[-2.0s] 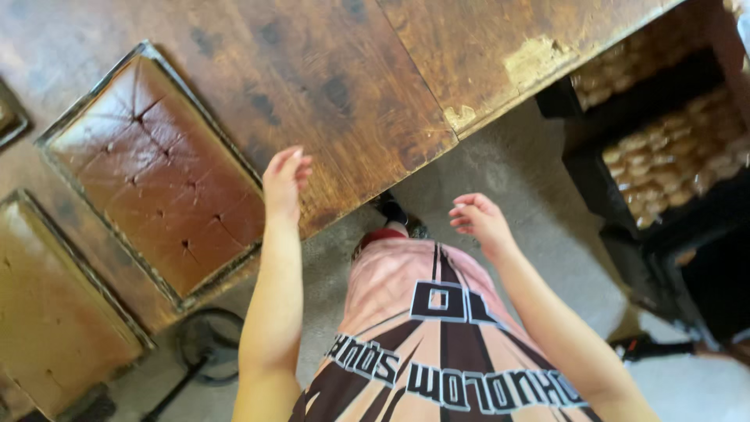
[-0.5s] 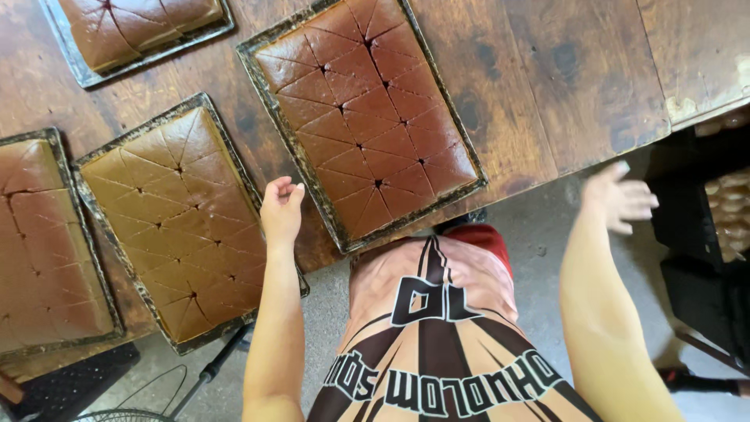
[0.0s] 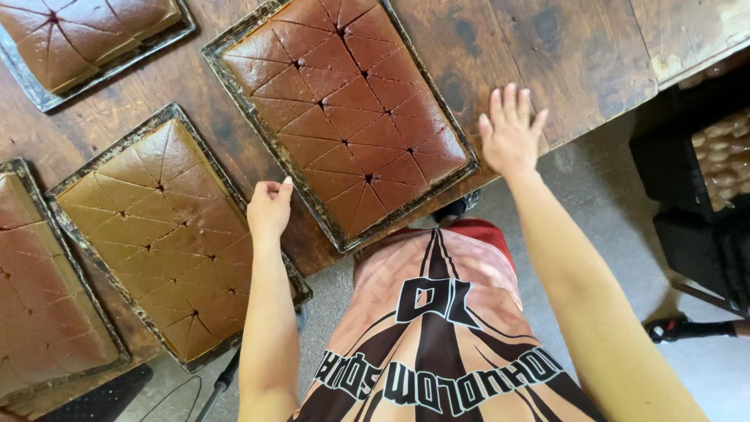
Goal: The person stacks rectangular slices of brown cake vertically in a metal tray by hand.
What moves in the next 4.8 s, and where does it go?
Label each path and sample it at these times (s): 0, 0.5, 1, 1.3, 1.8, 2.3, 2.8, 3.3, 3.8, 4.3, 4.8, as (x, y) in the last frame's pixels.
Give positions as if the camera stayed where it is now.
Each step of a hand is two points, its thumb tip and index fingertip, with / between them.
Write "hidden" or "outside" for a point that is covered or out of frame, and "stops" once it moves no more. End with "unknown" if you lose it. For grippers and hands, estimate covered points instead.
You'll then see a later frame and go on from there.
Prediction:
metal tray of brown cake: (342, 111) (342, 111) (342, 111) (325, 118) (370, 88) (436, 26) (437, 5) (426, 4) stops
left hand: (289, 182)/(278, 190) (285, 180)/(279, 190) (276, 191)/(275, 199) (281, 179)/(280, 198) (312, 140)/(307, 163) (371, 90)/(359, 114) (337, 29)/(329, 16) (338, 3)/(314, 3) (320, 28)/(311, 38) (342, 0)/outside (362, 55)/(353, 37)
right hand: (496, 117)/(515, 89) (488, 73)/(522, 51) (600, 128)/(616, 141) (550, 172)/(563, 166) (499, 111)/(503, 122) (564, 68)/(565, 83) outside outside outside outside (365, 27)/(367, 1)

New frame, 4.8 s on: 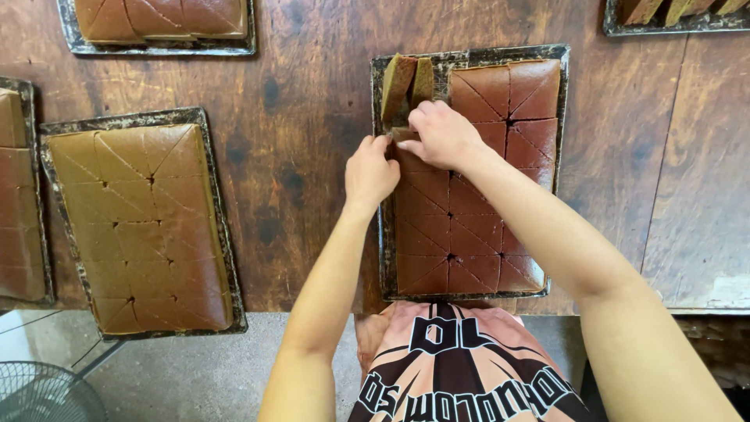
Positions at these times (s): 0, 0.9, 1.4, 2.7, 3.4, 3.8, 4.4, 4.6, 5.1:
brown cake slice: (401, 150) (380, 141) (401, 134) (445, 91) stops
brown cake slice: (424, 141) (423, 137) (475, 96) stops
brown cake slice: hidden hidden hidden (408, 194) (462, 154) stops
brown cake slice: hidden hidden hidden (442, 188) (474, 144) stops
brown cake slice: hidden hidden hidden hidden hidden (452, 205) (440, 179) (437, 175) (453, 189)
brown cake slice: hidden hidden hidden hidden (452, 189) (468, 177) stops
brown cake slice: hidden hidden hidden hidden hidden hidden hidden (437, 227) (482, 222)
left hand: (387, 161)/(387, 140) (384, 167)/(373, 134) (402, 156)/(389, 115) (415, 197)/(399, 164) (422, 162)/(417, 136) (442, 223)/(438, 200) (456, 194)/(425, 163) (450, 196)/(437, 161) (444, 190)/(434, 172)
right hand: (402, 145)/(414, 125) (429, 143)/(420, 119) (411, 171)/(421, 160) (451, 194)/(464, 178) (448, 204)/(446, 186) (473, 193)/(475, 167) (443, 239)/(450, 223) (439, 241)/(447, 216) (491, 242)/(499, 226)

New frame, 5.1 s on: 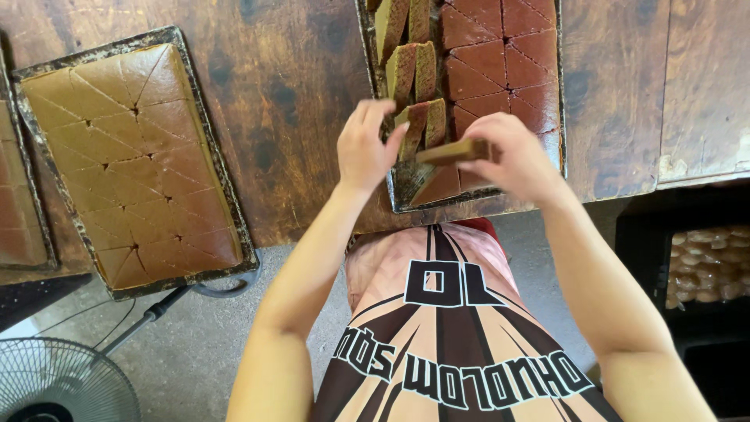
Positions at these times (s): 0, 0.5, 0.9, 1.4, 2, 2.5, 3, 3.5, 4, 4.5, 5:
brown cake slice: (438, 188) (446, 173) (426, 181) (419, 182) (365, 172) stops
brown cake slice: (455, 152) (504, 140) (451, 170) (438, 169) (387, 167) stops
left hand: (406, 125)/(390, 107) (431, 194)/(428, 173) (413, 187)/(429, 162) (417, 182)/(440, 132) (356, 120)/(355, 83) outside outside outside outside (412, 62)/(400, 26) outside
right hand: (463, 170)/(468, 151) (515, 151)/(527, 121) (447, 176)/(452, 154) (442, 178)/(445, 160) outside outside outside outside (379, 27)/outside (431, 1)/outside outside

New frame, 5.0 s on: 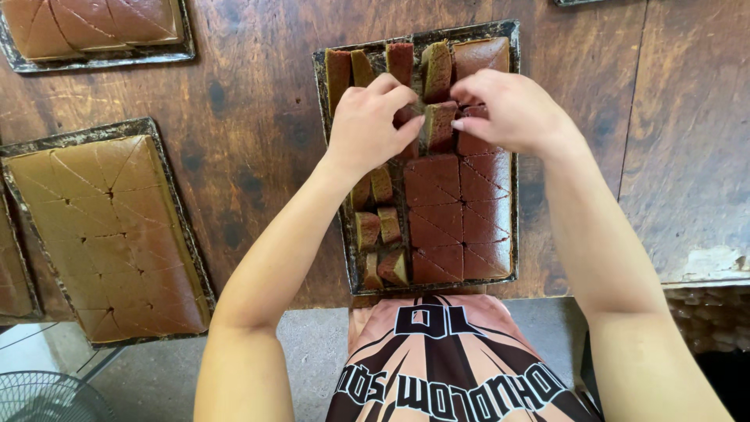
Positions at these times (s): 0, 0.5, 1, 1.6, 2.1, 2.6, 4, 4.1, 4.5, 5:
brown cake slice: (441, 125) (488, 130) stops
brown cake slice: (407, 131) (422, 123) (442, 114) stops
brown cake slice: hidden (440, 170) (487, 157) (481, 177) (471, 160) stops
brown cake slice: hidden hidden (465, 187) (451, 172) (443, 168) (437, 158) stops
brown cake slice: hidden hidden hidden hidden (459, 209) (481, 191) (467, 201) stops
brown cake slice: hidden hidden hidden hidden hidden hidden (428, 238) (435, 236) (447, 246) (423, 224)
left hand: (419, 122)/(417, 99) (399, 131)/(403, 111) (449, 207)/(449, 170) (446, 171)/(432, 141) (425, 164)/(426, 126) (440, 223)/(434, 193) (420, 217)/(409, 207) (427, 235)/(422, 230) (439, 256)/(452, 228) (417, 225)/(418, 209)
right hand: (458, 127)/(453, 87) (421, 193)/(426, 155) (479, 167)/(469, 139) (479, 172)/(475, 135) (428, 222)/(429, 186) (477, 185)/(465, 165) (446, 224)/(436, 208) (454, 221)/(441, 194) (464, 214)/(450, 192) (462, 219)/(449, 197)

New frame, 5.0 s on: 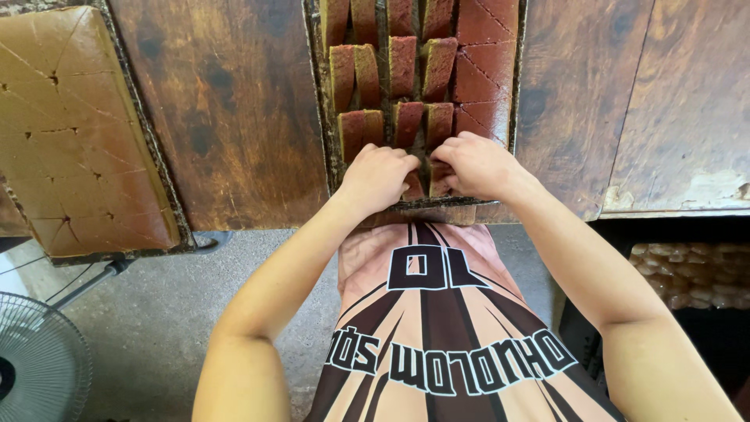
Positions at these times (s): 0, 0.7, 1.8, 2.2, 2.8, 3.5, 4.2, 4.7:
brown cake slice: (441, 177) (447, 192) stops
brown cake slice: (411, 185) (420, 198) stops
brown cake slice: hidden outside (429, 20) (436, 17) outside stops
brown cake slice: hidden hidden hidden hidden (511, 41) (538, 88) (536, 38) (468, 27)
brown cake slice: hidden hidden hidden hidden (465, 75) (484, 63) (502, 36) (523, 3)
left hand: (406, 188)/(407, 172) (458, 7)/outside (433, 29)/outside (434, 29)/outside (469, 94)/(460, 70) (468, 101)/(481, 58) (498, 80)/(509, 36) (441, 67)/(444, 26)
right hand: (452, 181)/(439, 159) (508, 24)/outside (495, 14)/(520, 0) (461, 46)/(482, 7) (497, 72)/(519, 61) (551, 104)/(543, 99) (547, 53)/(508, 50) (467, 120)/(487, 103)

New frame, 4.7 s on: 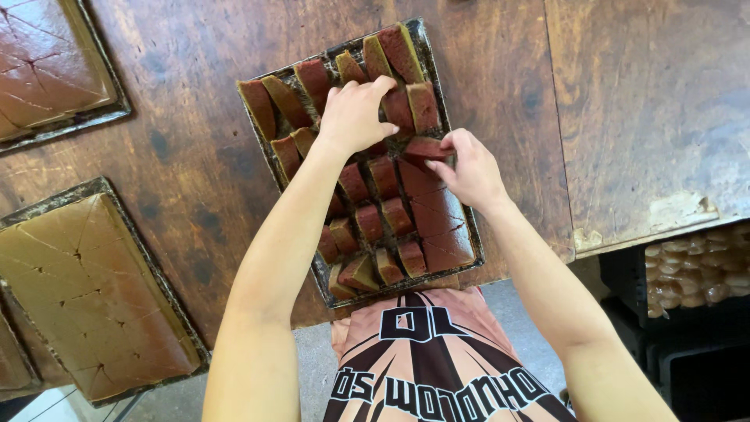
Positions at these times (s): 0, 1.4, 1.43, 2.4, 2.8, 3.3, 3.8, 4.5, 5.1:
brown cake slice: (397, 110) (411, 92) stops
brown cake slice: (428, 150) (469, 168) (471, 168) (422, 154) (420, 133) stops
brown cake slice: hidden (439, 133) (436, 133) (466, 136) stops
brown cake slice: hidden hidden hidden (442, 180) (484, 197) (481, 191) (464, 180) (418, 175) (414, 170)
brown cake slice: hidden hidden hidden hidden (449, 199) (449, 173) (449, 170) stops
brown cake slice: hidden hidden hidden hidden hidden hidden hidden (450, 215) (468, 195)
left hand: (396, 125)/(390, 90) (433, 152)/(440, 120) (435, 147)/(436, 119) (416, 155)/(411, 134) (447, 202)/(450, 181) (451, 195)/(466, 152) (464, 214)/(479, 146) (420, 179)/(415, 159) (443, 183)/(437, 180)
right hand: (431, 166)/(446, 147) (487, 166)/(481, 163) (490, 165)/(482, 161) (445, 196)/(459, 178) (503, 202)/(499, 196) (503, 195)/(500, 189) (497, 168)/(472, 165) (449, 196)/(462, 162) (468, 210)/(482, 189)

